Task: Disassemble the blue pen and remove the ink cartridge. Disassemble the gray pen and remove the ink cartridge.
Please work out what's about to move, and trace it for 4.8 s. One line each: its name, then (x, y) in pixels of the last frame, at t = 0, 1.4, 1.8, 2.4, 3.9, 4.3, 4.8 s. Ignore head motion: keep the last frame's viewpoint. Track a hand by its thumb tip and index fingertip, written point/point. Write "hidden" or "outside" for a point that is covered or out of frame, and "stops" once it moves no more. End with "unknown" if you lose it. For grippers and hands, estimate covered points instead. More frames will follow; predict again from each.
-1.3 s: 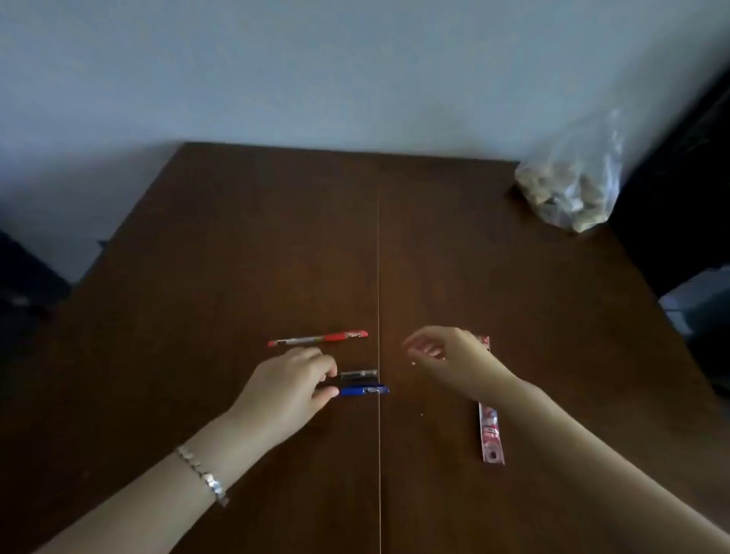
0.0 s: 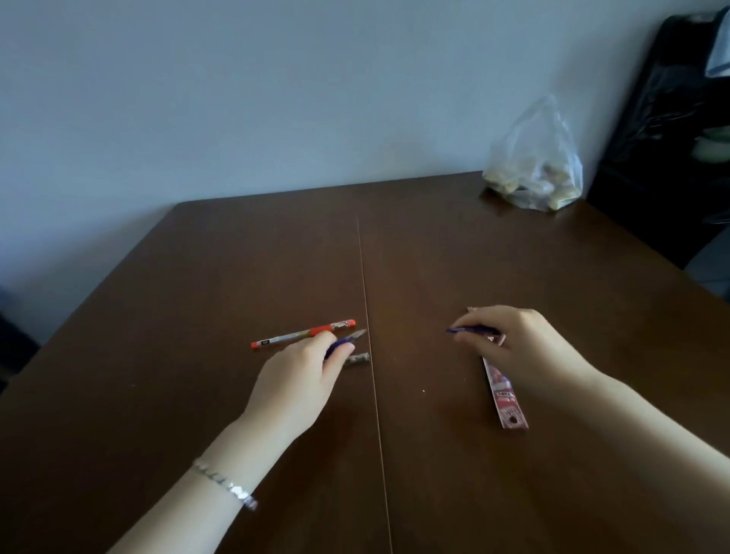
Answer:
blue pen barrel: (336, 346) (395, 336) (390, 354) (385, 357) (337, 391) (332, 393) (308, 405)
blue pen cap: (473, 330) (427, 363) stops
dark metal pen tip cone: (358, 334) (404, 325) (405, 343) (403, 345) (410, 322) hidden hidden
clear refill with dark ink: hidden hidden hidden hidden (353, 344) (340, 355) (357, 403)
left hand: (349, 335)/(346, 335) (400, 340)/(418, 360) (397, 354)/(414, 355) (394, 349)/(400, 338) (364, 385)/(370, 359) (353, 385)/(363, 349) (350, 416)/(352, 394)
right hand: (454, 331)/(442, 325) (405, 317)/(388, 326) (396, 330)/(390, 344) (396, 338)/(390, 346) (399, 336)/(405, 325) (445, 322)/(437, 312) (445, 349)/(436, 342)

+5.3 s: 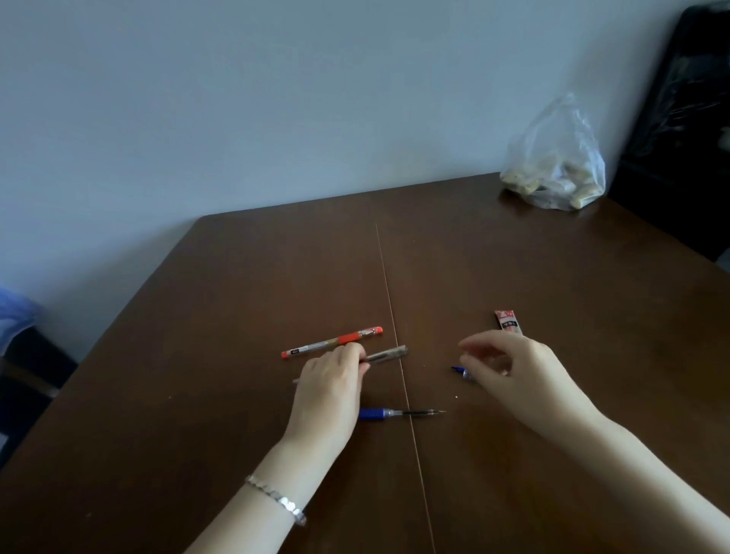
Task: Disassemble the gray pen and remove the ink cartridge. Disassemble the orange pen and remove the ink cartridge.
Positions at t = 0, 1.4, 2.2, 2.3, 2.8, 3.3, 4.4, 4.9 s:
gray pen barrel: (365, 361) (408, 368) (427, 355) (425, 359) (422, 376) (412, 394) (365, 382) (323, 407)
translucent gray pen cap: (390, 353) (420, 350) (441, 341) (437, 346) (455, 344) stops
clear pen tip cone: hidden hidden hidden hidden (439, 359) (437, 376) (485, 338) (485, 338)
left hand: (373, 362)/(371, 355) (410, 377)/(418, 371) (433, 353)/(446, 359) (430, 361)/(439, 358) (425, 376)/(433, 375) (421, 392)/(429, 389) (373, 372)/(377, 362) (347, 335)/(343, 323)
right hand: (459, 355)/(453, 342) (425, 334)/(419, 352) (440, 326)/(422, 344) (435, 329)/(423, 351) (429, 353)/(425, 365) (429, 368)/(425, 374) (502, 327)/(480, 314) (482, 371)/(463, 359)

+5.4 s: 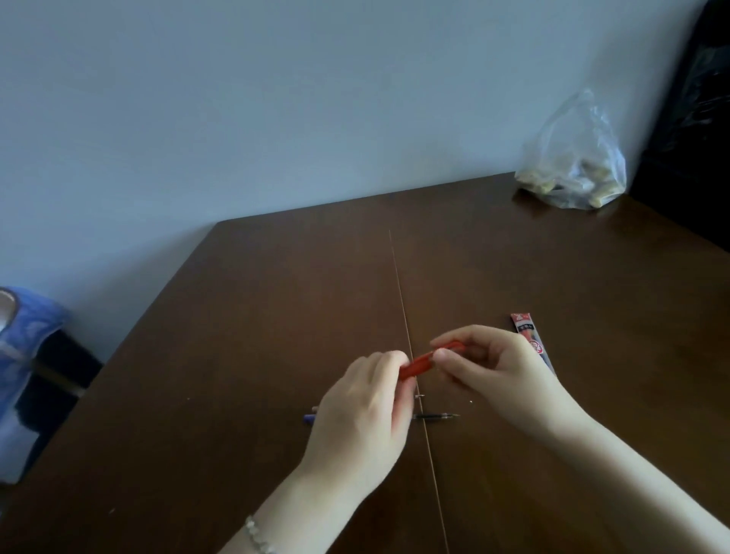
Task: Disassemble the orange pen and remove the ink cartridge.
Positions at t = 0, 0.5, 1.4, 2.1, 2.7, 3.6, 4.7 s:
orange pen barrel: (408, 369) (419, 398) (405, 378) (434, 376) (427, 390) (432, 414) (404, 414)
orange pen cap: (448, 350) (480, 369) (452, 334) stops
silver metal pen tip cone: hidden (441, 387) (423, 358) (447, 362) (447, 373) (457, 394) hidden
left hand: (423, 387)/(414, 364) (408, 386)/(400, 420) (408, 377)/(418, 374) (440, 372)/(452, 384) (434, 384)/(441, 387) (434, 404)/(443, 414) (402, 401)/(403, 381)
right hand: (430, 355)/(423, 345) (468, 365)/(470, 373) (423, 348)/(419, 368) (444, 356)/(435, 378) (438, 368)/(427, 380) (452, 408)/(437, 384) (486, 314)/(482, 311)

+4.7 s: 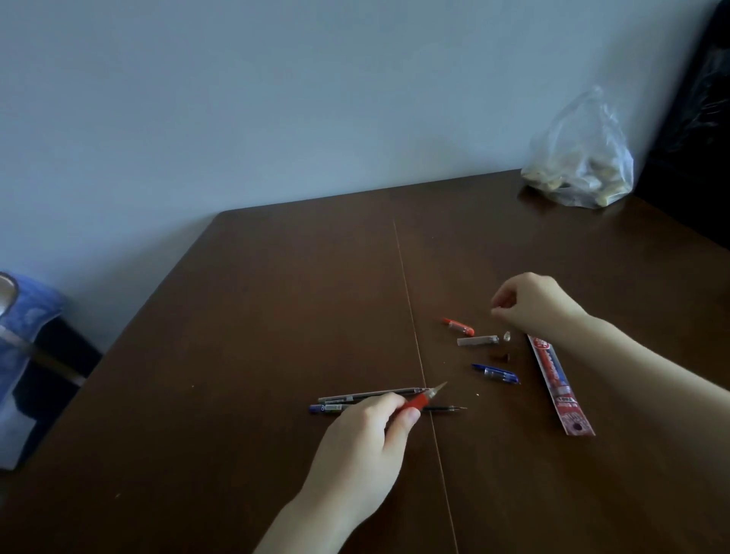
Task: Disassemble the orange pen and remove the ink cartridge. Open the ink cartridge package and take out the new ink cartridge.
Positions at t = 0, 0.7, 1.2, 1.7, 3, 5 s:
orange pen barrel: (414, 403) (386, 360) (369, 373) stops
red refill package: (555, 377) (575, 354) (576, 338) (574, 357) (415, 438) hidden
left hand: (413, 390)/(413, 371) (387, 349)/(389, 336) (402, 354)/(403, 330) (419, 384)/(416, 366) (368, 330)/(396, 350) unknown
right hand: (494, 307)/(491, 304) (533, 365)/(553, 343) (531, 355)/(535, 339) (552, 365)/(548, 354) (471, 439)/(467, 430) (474, 446)/(466, 440)

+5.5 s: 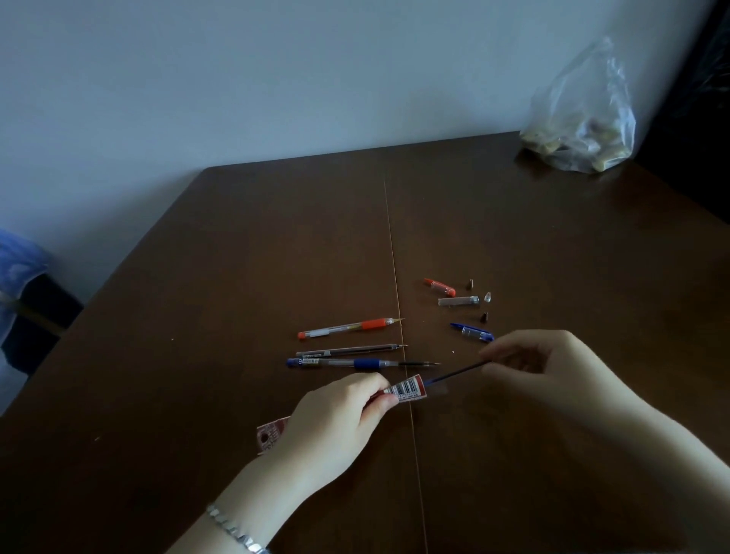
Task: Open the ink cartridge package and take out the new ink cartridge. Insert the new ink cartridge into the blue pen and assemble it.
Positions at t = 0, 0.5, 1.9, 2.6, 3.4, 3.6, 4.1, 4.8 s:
blue pen barrel: (342, 363) (342, 363) (268, 381) (343, 357) (357, 374) (355, 374) (366, 373) (379, 370)
clear refill with dark ink: (407, 363) (407, 363) (376, 281) (380, 291) stops
full blue ink refill: (470, 368) (515, 363) (483, 362) (484, 363) (460, 333) (460, 335) (423, 353) (401, 370)
right hand: (481, 372)/(474, 363) (529, 376)/(517, 365) (408, 267)/(402, 268) (492, 359)/(472, 346) (474, 324)/(455, 321) (472, 326)/(456, 324) (452, 346)/(446, 341) (468, 367)/(458, 357)

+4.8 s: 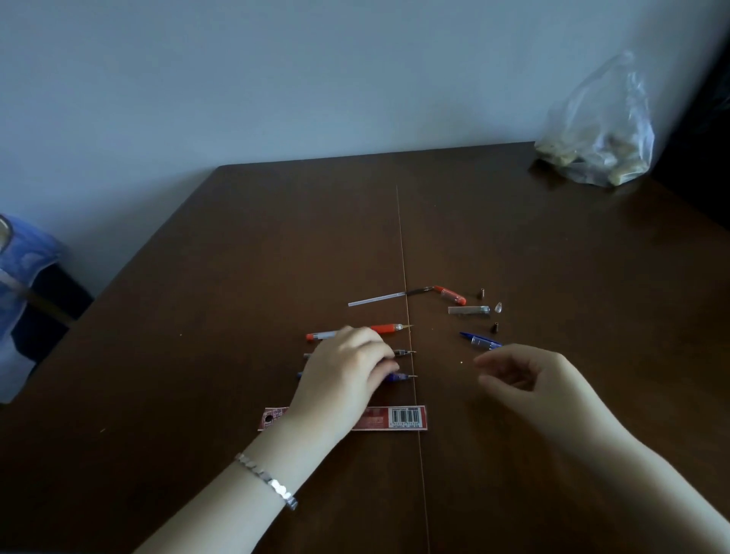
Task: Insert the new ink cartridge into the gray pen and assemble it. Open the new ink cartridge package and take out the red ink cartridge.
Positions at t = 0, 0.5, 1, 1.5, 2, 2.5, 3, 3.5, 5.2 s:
blue pen barrel: (390, 377) (359, 378) stops
gray pen barrel: (399, 353) (377, 340) (328, 331) (367, 356) stops
orange pen barrel: (354, 331) (354, 331) (354, 331) (354, 331) (373, 320) (368, 319) (333, 312) (354, 324) (354, 326)
red refill package: (359, 418) (359, 418) (359, 418) (359, 418) (359, 418) (359, 418) (359, 418) (359, 418) (389, 375)
black ink refill: hidden (394, 339) (428, 256) (396, 287) stops
clear and yellow refill: hidden hidden hidden hidden hidden hidden (437, 260) (402, 283) (411, 282)
left hand: (395, 361)/(394, 353) (376, 346)/(373, 338) (327, 337)/(328, 329) (371, 342)/(373, 334) (373, 316)/(374, 304) (363, 350)/(365, 323) (335, 330)/(337, 312) (356, 319)/(359, 305) (413, 370)/(422, 343)
right hand: (478, 378)/(469, 367) (404, 334)/(391, 320) (469, 254)/(462, 250) (444, 296)/(436, 293) (439, 323)/(421, 315) (407, 333)/(397, 322) (487, 258)/(475, 256) (447, 275)/(436, 273) (457, 360)/(460, 354)

